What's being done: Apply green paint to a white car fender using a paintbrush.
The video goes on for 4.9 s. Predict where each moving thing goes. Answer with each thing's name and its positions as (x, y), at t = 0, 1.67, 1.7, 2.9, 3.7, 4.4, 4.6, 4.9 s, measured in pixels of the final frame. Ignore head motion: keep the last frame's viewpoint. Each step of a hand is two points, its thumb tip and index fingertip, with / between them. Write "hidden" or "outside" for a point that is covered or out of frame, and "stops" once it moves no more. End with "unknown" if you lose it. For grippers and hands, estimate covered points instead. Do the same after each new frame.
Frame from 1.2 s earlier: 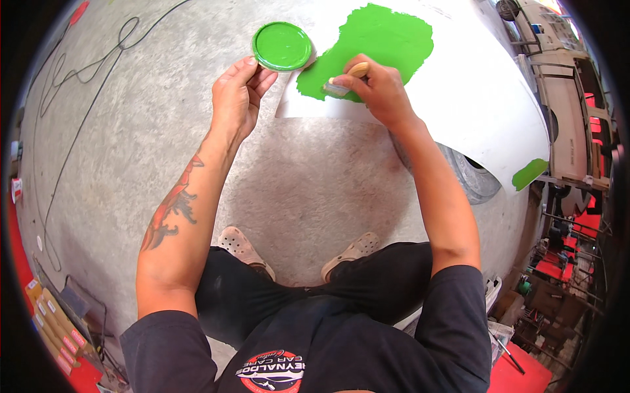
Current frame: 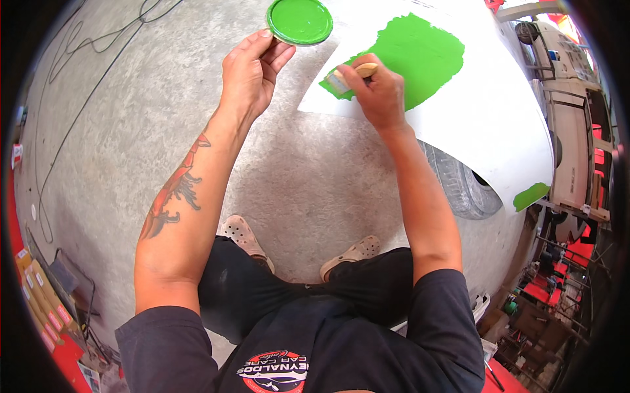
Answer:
green paint can lid: (299, 21) (306, 24) (306, 24) (310, 25) (309, 28) stops
wooden-handled paintbrush: (352, 75) (361, 87) (361, 87) (403, 65) (419, 51) (434, 50) (439, 61) (437, 60)
left hand: (265, 31)/(276, 30) (271, 34)/(282, 32) (272, 33)/(282, 32) (276, 36)/(287, 32) (275, 37)/(284, 36) stops
right hand: (341, 69)/(353, 73) (363, 77)/(370, 81) (360, 79)/(368, 83) (419, 73)/(422, 81) (426, 53)/(431, 65) (447, 55)/(448, 65) (449, 67)/(450, 76) (427, 79)/(434, 69)

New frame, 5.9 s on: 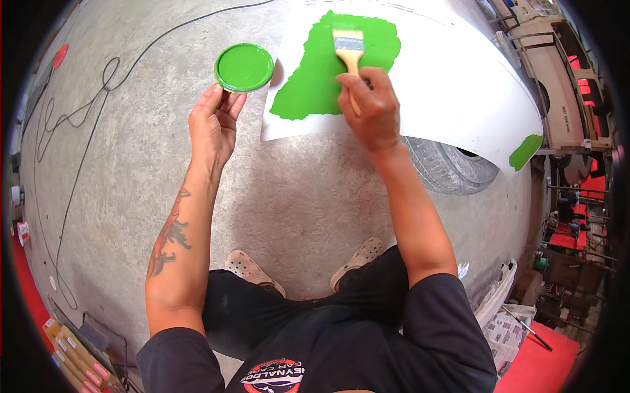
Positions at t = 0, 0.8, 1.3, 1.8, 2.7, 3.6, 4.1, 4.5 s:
green paint can lid: (244, 68) (246, 68) (247, 67) (249, 66) (293, 85) (299, 87) (296, 92) (302, 93)
wooden-handled paintbrush: (351, 63) (381, 59) (383, 51) (359, 69) (338, 88) (343, 87) (348, 103) (383, 78)
left hand: (216, 85)/(226, 82) (218, 85)/(228, 81) (219, 84)/(228, 82) (220, 84)/(230, 81) (264, 91)/(271, 94) (275, 94)/(283, 96) (277, 96)/(283, 101) (278, 99)/(284, 104)
right hand: (347, 89)/(343, 79) (376, 85)/(374, 76) (378, 77)/(378, 68) (354, 92)/(352, 84) (349, 101)/(354, 93) (376, 92)/(369, 88) (365, 101)/(367, 101) (414, 86)/(407, 83)

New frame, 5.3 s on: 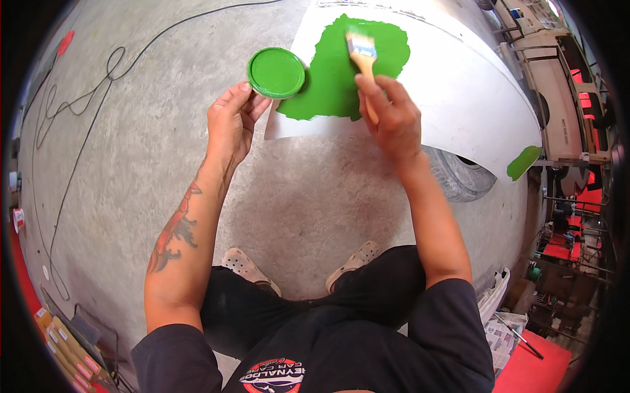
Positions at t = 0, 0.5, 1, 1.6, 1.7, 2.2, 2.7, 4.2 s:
green paint can lid: (276, 73) (264, 67) stops
wooden-handled paintbrush: (365, 67) (364, 80) (315, 106) (382, 27) (393, 26) (371, 75) (365, 71) (363, 121)
left hand: (246, 83)/(255, 83) (234, 81)/(243, 79) stops
right hand: (366, 95)/(362, 78) (370, 99)/(375, 86) (324, 105)/(325, 100) (394, 31)/(395, 25) (405, 33)/(404, 23) (374, 101)/(367, 88) (364, 99)/(360, 88) (367, 147)/(361, 137)

